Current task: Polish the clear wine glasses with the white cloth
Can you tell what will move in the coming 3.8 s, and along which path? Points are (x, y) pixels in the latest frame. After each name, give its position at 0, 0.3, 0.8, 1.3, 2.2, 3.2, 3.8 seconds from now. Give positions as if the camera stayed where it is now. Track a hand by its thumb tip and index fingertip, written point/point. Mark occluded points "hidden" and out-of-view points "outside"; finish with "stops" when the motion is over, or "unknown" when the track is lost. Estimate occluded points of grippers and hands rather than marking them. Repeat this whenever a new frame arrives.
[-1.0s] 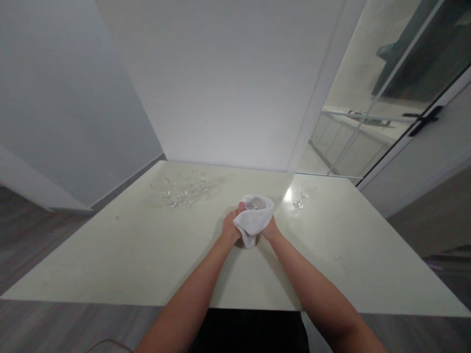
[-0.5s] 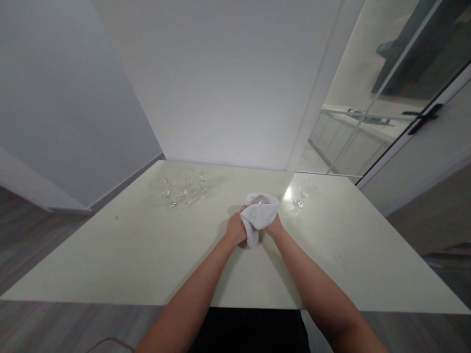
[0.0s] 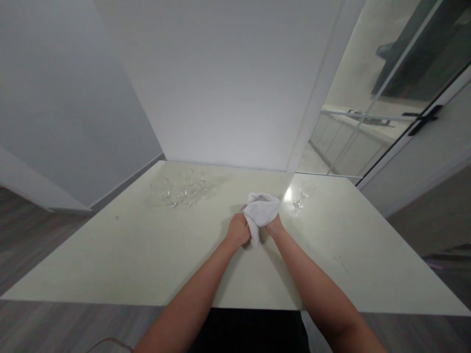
white cloth: (260, 215) (265, 218) (262, 212) (263, 227) stops
clear wine glass: (256, 210) (256, 212) (249, 211) (250, 217) (250, 212) stops
left hand: (254, 219)/(259, 214) (255, 210)/(262, 226) (253, 216)/(248, 214) (260, 228)/(248, 216) (255, 222)/(256, 206) (252, 221)/(261, 207) (252, 218)/(259, 203)
right hand: (258, 205)/(257, 201) (263, 207)/(257, 201) (256, 209)/(250, 202) (255, 219)/(259, 218) (256, 211)/(254, 214) stops

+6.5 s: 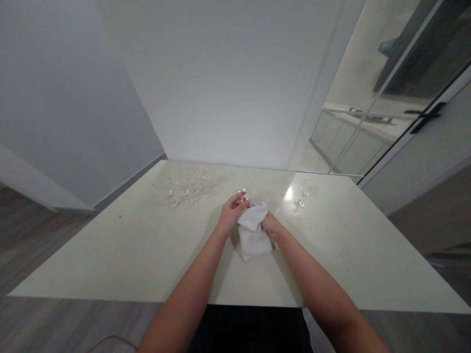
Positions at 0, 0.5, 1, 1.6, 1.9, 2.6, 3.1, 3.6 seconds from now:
white cloth: (253, 232) (253, 229) (259, 218) (259, 228) (259, 223) (249, 223) (243, 223) (241, 224)
clear wine glass: (246, 202) (246, 205) (241, 199) (256, 208) (246, 203) (305, 201) (304, 210) (305, 209)
left hand: (249, 201)/(246, 194) (251, 204)/(244, 194) (240, 197)/(237, 189) (264, 217)/(258, 197) (256, 210)/(244, 191) (319, 215)/(309, 197) (319, 231)/(304, 212) (317, 244)/(307, 223)
right hand: (248, 212)/(244, 212) (248, 214)/(245, 210) (262, 203)/(253, 207) (253, 211)/(252, 205) (252, 210)/(248, 205) unknown

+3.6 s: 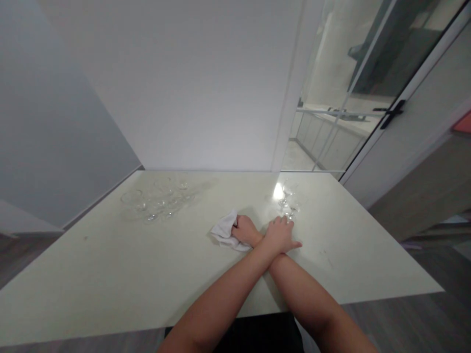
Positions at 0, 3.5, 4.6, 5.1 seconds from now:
white cloth: (226, 231) (239, 227) stops
clear wine glass: (163, 202) (228, 221) (232, 220) (235, 219)
left hand: (302, 244)/(292, 224) (237, 227)/(234, 211) (242, 221)/(241, 215) (243, 222)/(244, 218)
right hand: (229, 227)/(227, 226) (237, 211)/(234, 212) (243, 207)/(243, 204) (244, 207)/(238, 208)

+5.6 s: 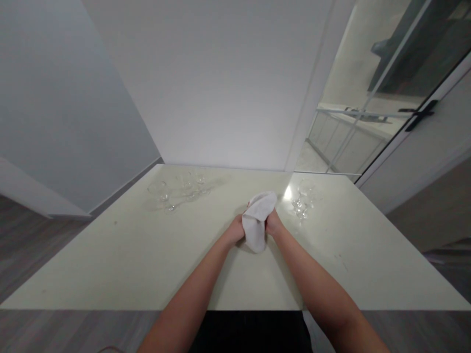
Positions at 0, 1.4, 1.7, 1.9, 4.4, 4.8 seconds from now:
white cloth: (257, 221) (256, 223) (259, 222) (261, 220) (257, 233) (253, 234)
clear wine glass: (250, 213) (252, 211) (253, 211) (254, 210) (246, 217) (238, 222)
left hand: (259, 220)/(260, 217) (259, 221)/(259, 218) (258, 218)/(264, 222) (258, 215)/(264, 215) (258, 220)/(250, 211) (254, 218)/(245, 218)
right hand: (261, 202)/(254, 206) (259, 201)/(251, 205) (257, 205)/(251, 207) (260, 202)/(251, 205) (251, 219)/(252, 224) (251, 221)/(252, 223)

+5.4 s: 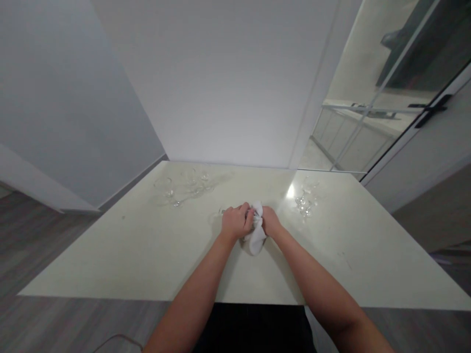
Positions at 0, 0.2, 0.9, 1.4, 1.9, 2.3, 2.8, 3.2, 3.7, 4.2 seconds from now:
white cloth: (255, 232) (255, 233) (260, 220) (249, 234) (257, 242) (252, 241) (253, 236) (249, 217) (246, 220) (252, 222)
clear wine glass: (241, 216) (241, 216) (243, 205) (246, 208) (246, 210) (242, 208) (242, 205) (230, 203) (233, 202) (244, 204)
left hand: (252, 211)/(248, 213) (253, 211)/(248, 214) (256, 212)/(238, 197) (241, 200)/(253, 203) (245, 200)/(249, 200) (247, 201)/(246, 198) (245, 200)/(240, 193) (218, 192)/(224, 193) (222, 192)/(225, 194) (251, 207)/(238, 193)

